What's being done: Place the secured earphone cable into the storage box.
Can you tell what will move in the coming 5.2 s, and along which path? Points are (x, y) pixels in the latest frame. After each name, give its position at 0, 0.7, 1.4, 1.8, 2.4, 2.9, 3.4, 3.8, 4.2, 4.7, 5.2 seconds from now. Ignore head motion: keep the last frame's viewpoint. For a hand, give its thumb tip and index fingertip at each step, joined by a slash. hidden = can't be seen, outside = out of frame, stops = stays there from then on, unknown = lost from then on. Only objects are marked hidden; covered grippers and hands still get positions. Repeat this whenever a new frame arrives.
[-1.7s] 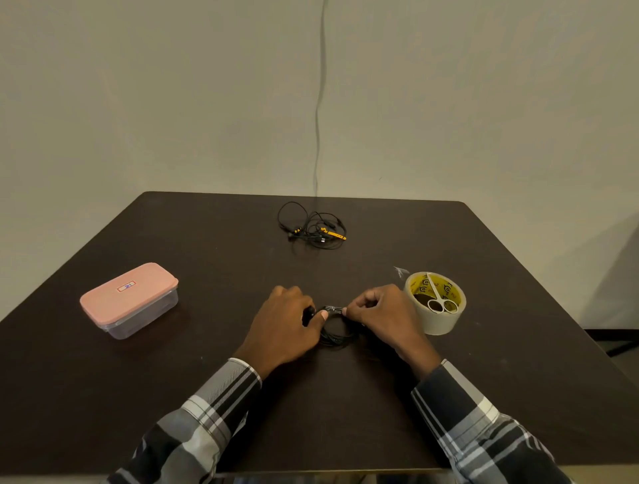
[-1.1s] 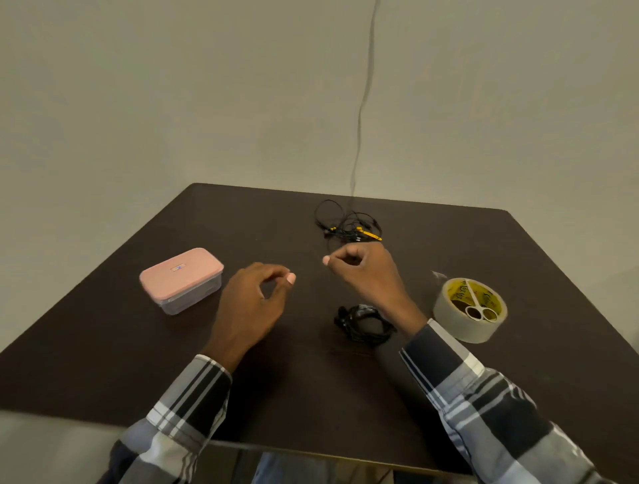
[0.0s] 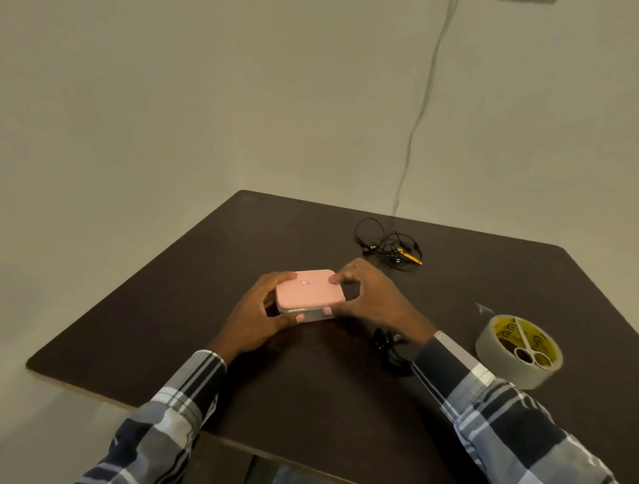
coiled black cable: (393, 351) (393, 351) (393, 351) (393, 351) (425, 331) (372, 294) (357, 303) (352, 314) (353, 313) (262, 308) (262, 308)
clear plastic storage box: (312, 307) (349, 316) (350, 314) (349, 315) (353, 322) (353, 322) (353, 322) (353, 322) (353, 322) (353, 322) (336, 317)
pink box lid: (310, 288) (353, 288) (355, 289) (353, 289) (353, 289) (353, 289) (353, 289) (353, 289) (353, 289) (353, 289) (334, 286)
left hand: (302, 316)/(296, 275) (338, 333)/(326, 272) (343, 332)/(323, 266) (343, 344)/(325, 268) (361, 294)/(352, 260) (348, 287)/(351, 279) (339, 293)/(338, 294) (337, 302)/(326, 310) (339, 297)/(333, 304) (321, 268)/(320, 284) (304, 271)/(305, 289)
right hand: (326, 310)/(331, 281) (374, 302)/(369, 289) (368, 275)/(371, 279) (413, 324)/(417, 321) (427, 318)/(427, 313) (379, 281)/(382, 274) (372, 285)/(366, 290) (368, 313)/(361, 309) (369, 303)/(362, 298) (387, 294)/(387, 297) (364, 289)/(359, 287)

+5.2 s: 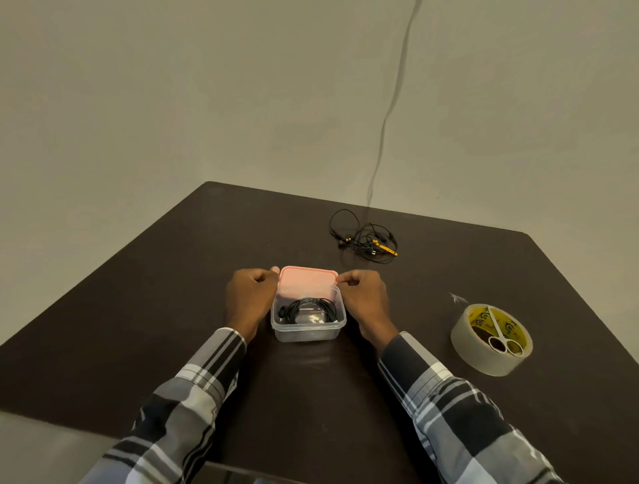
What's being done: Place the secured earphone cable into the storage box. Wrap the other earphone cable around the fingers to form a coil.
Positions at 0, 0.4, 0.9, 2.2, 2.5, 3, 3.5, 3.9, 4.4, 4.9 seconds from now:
clear plastic storage box: (309, 318) (231, 322) (218, 317) stops
pink box lid: (307, 282) (237, 285) (225, 284) stops
black earphones with yellow strap: (365, 239) (365, 239) (365, 239) (364, 250) (376, 271) (381, 265) (397, 283) (405, 268) (422, 242) (424, 241)
left hand: (275, 268)/(277, 286) (206, 271)/(210, 287) (209, 236)/(211, 248) (347, 250)/(347, 262) (342, 248)/(343, 262) (340, 231)/(352, 261) (436, 231)/(435, 220) (411, 198)/(413, 207) (368, 223)/(370, 235) (349, 249)/(358, 247)
right hand: (339, 284)/(334, 281) (279, 282)/(269, 285) (341, 269)/(339, 269) (410, 224)/(409, 213) (466, 181)/(472, 154) (455, 216)/(466, 158) (428, 232)/(422, 188) (460, 211)/(452, 209) (595, 53)/(567, 78) (605, 47)/(586, 58)

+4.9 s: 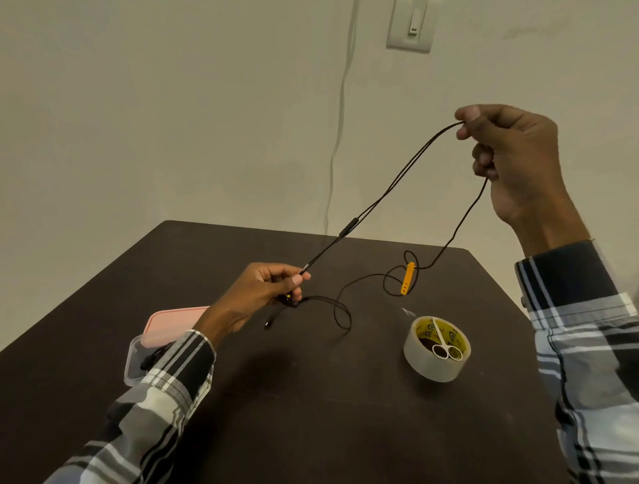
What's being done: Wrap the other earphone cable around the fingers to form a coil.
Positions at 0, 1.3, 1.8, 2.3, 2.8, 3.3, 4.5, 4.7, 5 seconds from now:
black earphones with yellow strap: (364, 264) (346, 274) (337, 280) (343, 248) (334, 289) (318, 291) stops
left hand: (300, 277)/(309, 274) (290, 249)/(298, 250) (348, 191)/(345, 170) (294, 194)/(308, 195) (329, 198)/(336, 200) (324, 200)/(328, 208) (276, 182)/(283, 188) (276, 182)/(281, 190) (285, 173)/(292, 182)
right hand: (469, 109)/(460, 116) (369, 163)/(364, 162) (353, 184)/(351, 185) (410, 175)/(416, 183) (359, 193)/(369, 203) (373, 211)/(380, 221) (401, 208)/(397, 219) (397, 219)/(400, 221) (409, 228)/(407, 231)

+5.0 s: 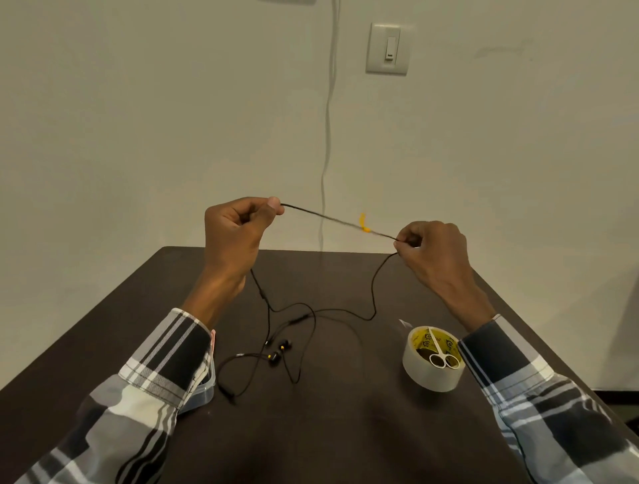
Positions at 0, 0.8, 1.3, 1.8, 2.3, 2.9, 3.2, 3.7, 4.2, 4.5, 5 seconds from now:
black earphones with yellow strap: (310, 307) (312, 309) (311, 320) (318, 325) (304, 325) (307, 324) (301, 324) (290, 345) (296, 353) (288, 356) (313, 356)
left hand: (273, 198)/(281, 205) (252, 203)/(260, 208) (256, 248)/(266, 251) (340, 240)/(345, 248) (324, 221)/(328, 232) (313, 203)/(321, 210) (285, 200)/(294, 206) (273, 262)/(280, 268) (331, 238)/(335, 243) (268, 224)/(274, 226) (351, 250)/(353, 250)
right hand: (398, 241)/(396, 244) (391, 226)/(397, 235) (403, 220)/(410, 224) (339, 248)/(346, 249) (342, 260)/(329, 274) (355, 254)/(362, 259) (386, 241)/(401, 245) (379, 240)/(389, 239) (359, 246)/(362, 241) (388, 228)/(388, 228) (347, 252)/(349, 253)

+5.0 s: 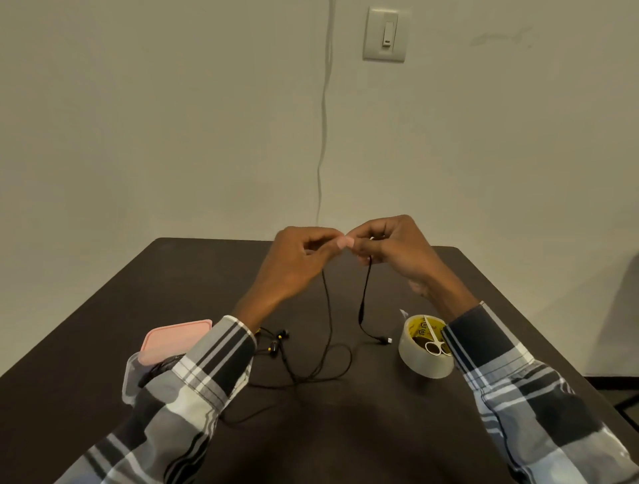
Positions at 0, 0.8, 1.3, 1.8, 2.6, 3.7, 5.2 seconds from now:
black earphones with yellow strap: (310, 344) (277, 332) (273, 332) (296, 339) (300, 338) (300, 333) (329, 322)
left hand: (347, 239)/(350, 240) (252, 206)/(257, 210) (220, 203)/(229, 206) (347, 251)/(351, 238) (360, 241)/(367, 247) (352, 248)/(354, 254) (338, 246)/(331, 264)
right hand: (344, 242)/(346, 243) (370, 248)/(372, 258) (375, 271)/(374, 285) (372, 240)/(359, 255) (364, 253)/(347, 266) (426, 195)/(397, 184) (441, 188)/(418, 188)

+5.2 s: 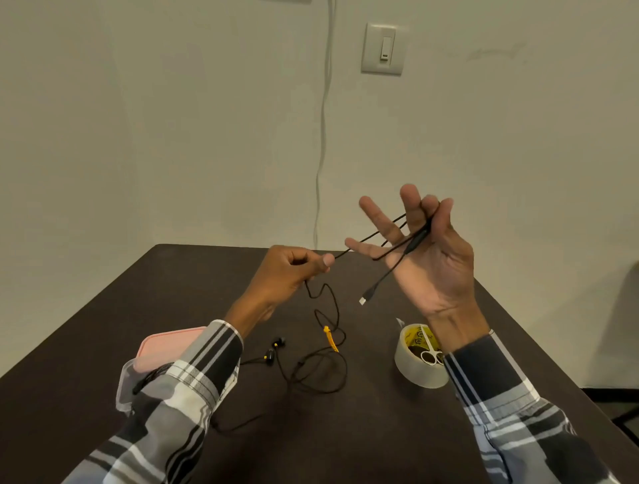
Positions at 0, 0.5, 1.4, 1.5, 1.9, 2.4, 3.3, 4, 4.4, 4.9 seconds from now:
black earphones with yellow strap: (324, 329) (291, 335) (294, 301) (370, 260) (371, 267) (338, 258) (336, 253) (337, 257) (402, 238) (420, 221)
left hand: (334, 254)/(328, 272) (333, 249)/(333, 263) (341, 223)/(344, 236) (346, 238)/(349, 248) (349, 279)/(349, 294) (342, 259)/(341, 264) (326, 248)/(314, 250) (304, 218)/(290, 265) (285, 217)/(273, 251) (324, 259)/(321, 285)
right hand: (435, 199)/(411, 198) (388, 215)/(362, 217) (389, 247)/(363, 266) (420, 226)/(396, 242) (431, 202)/(399, 200) (351, 263)/(371, 286) (375, 259)/(368, 279) (378, 263)/(371, 282) (445, 209)/(433, 233) (474, 185)/(465, 185)

